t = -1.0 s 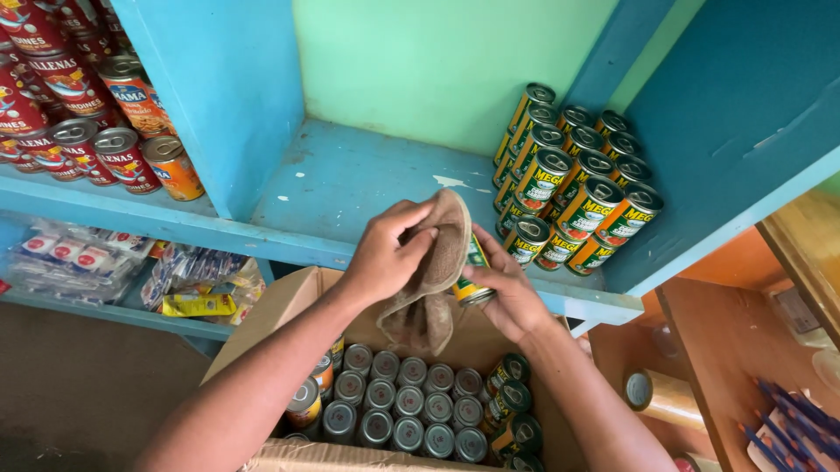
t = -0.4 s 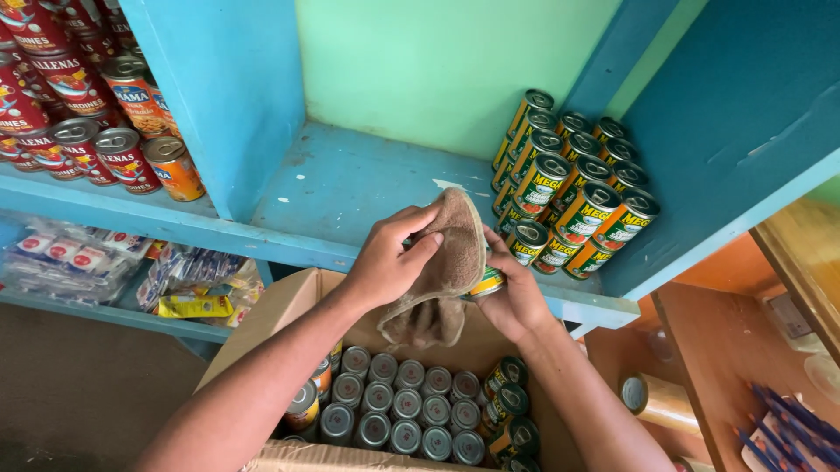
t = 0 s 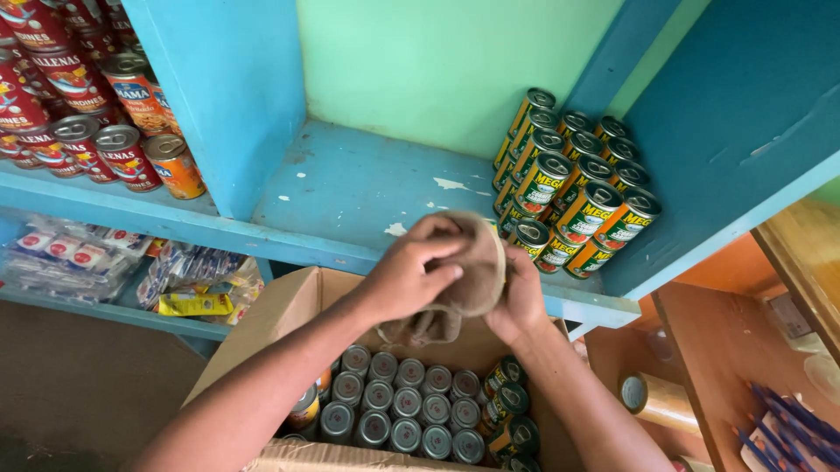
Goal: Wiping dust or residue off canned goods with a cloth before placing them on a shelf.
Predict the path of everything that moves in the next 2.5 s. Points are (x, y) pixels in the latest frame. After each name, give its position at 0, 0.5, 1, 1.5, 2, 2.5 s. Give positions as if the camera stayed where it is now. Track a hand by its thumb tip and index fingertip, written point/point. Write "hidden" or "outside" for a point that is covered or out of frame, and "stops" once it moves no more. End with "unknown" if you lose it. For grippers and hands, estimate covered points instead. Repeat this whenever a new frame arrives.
brown cloth: (466, 273) (470, 296) (440, 297) (428, 288) (408, 283) (412, 287)
left hand: (456, 265)/(475, 238) (472, 292)/(482, 276) (453, 267)/(458, 263) (442, 258)/(446, 255) (426, 241)/(444, 245) (440, 260)/(426, 271)
right hand: (504, 248)/(483, 245) (497, 244)/(473, 255) (490, 244)/(469, 254) (484, 243)/(463, 259) (454, 279)/(461, 240) (448, 295)/(457, 243)

